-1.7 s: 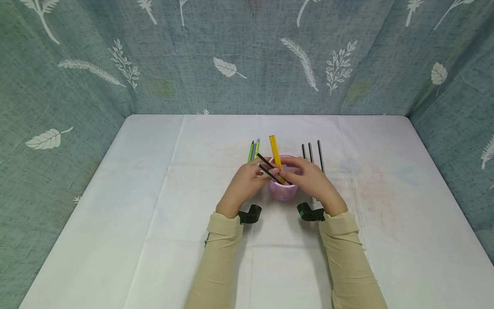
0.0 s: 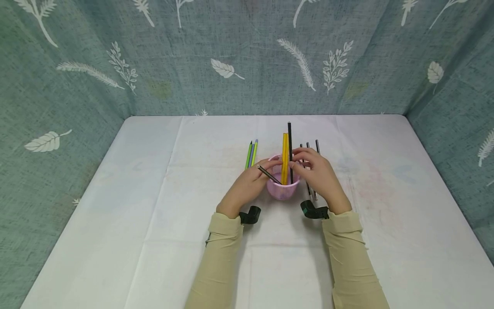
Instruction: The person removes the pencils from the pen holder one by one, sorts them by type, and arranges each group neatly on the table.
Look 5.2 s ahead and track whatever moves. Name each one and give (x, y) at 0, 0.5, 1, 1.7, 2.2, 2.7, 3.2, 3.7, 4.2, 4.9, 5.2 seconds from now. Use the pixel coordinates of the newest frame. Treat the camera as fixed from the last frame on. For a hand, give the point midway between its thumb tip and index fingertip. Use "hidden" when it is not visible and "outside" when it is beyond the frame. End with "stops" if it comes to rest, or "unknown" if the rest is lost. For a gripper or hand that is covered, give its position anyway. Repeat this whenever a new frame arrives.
black pencil with white eraser: (291, 154) (292, 154) (293, 153) (334, 137) (343, 141) (336, 159) (330, 164) (327, 168) stops
right hand: (280, 163) (280, 163) (283, 162) (315, 143) (329, 147) (324, 155) (321, 163) (320, 164) (312, 153) (282, 163) (277, 165)

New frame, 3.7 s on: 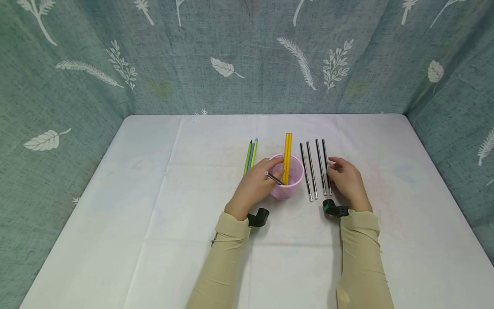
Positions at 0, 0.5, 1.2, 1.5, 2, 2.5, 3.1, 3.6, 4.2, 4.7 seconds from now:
yellow pencil: (286, 158) (286, 158) (286, 158) (286, 158) (285, 159) (279, 157) (261, 150) (246, 141) (234, 140) (232, 152)
left hand: (275, 164) (276, 164) (277, 164) (275, 163) (274, 167) (269, 164) (254, 150) (240, 142) (227, 141) (224, 150)
right hand: (320, 163) (312, 153) (282, 162) (277, 164) (274, 168) stops

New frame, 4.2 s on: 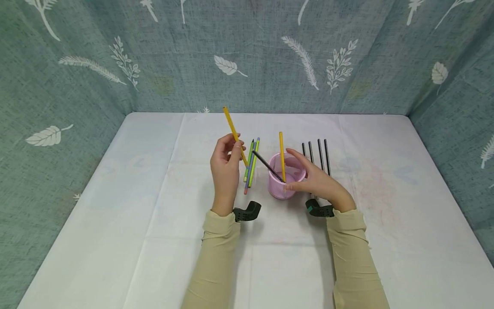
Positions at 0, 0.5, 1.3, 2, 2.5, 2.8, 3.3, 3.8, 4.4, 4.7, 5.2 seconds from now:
yellow pencil: (237, 139) (235, 150) (240, 160) (246, 161) stops
black pencil: (269, 167) (269, 167) (269, 167) (269, 167) (269, 167) (269, 167) (269, 167) (273, 174) (296, 158) (329, 144) (351, 148)
left hand: (230, 139) (226, 149) (233, 164) (241, 160) (263, 166) (270, 169) (276, 167) stops
right hand: (276, 167) (277, 166) (276, 167) (277, 167) (277, 166) (279, 160) (280, 157) (262, 176) (279, 160) (312, 135) (337, 137)

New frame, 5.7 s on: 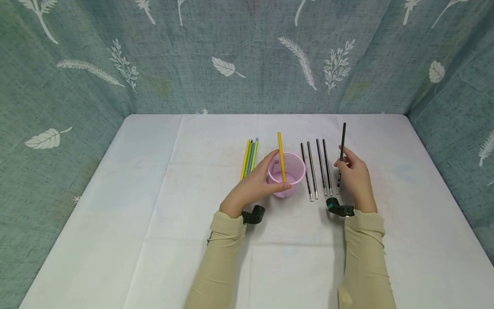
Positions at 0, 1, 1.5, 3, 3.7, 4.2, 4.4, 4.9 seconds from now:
black pencil: (341, 158) (332, 164) stops
yellow pencil with blue eraser: (282, 158) (282, 158) (282, 158) (282, 157) (267, 155) (254, 152) (248, 151) (238, 154)
left hand: (275, 167) (275, 167) (275, 167) (280, 162) (254, 147) (238, 142) (230, 143) (224, 143)
right hand: (330, 153) (306, 150) (287, 155) (280, 160) stops

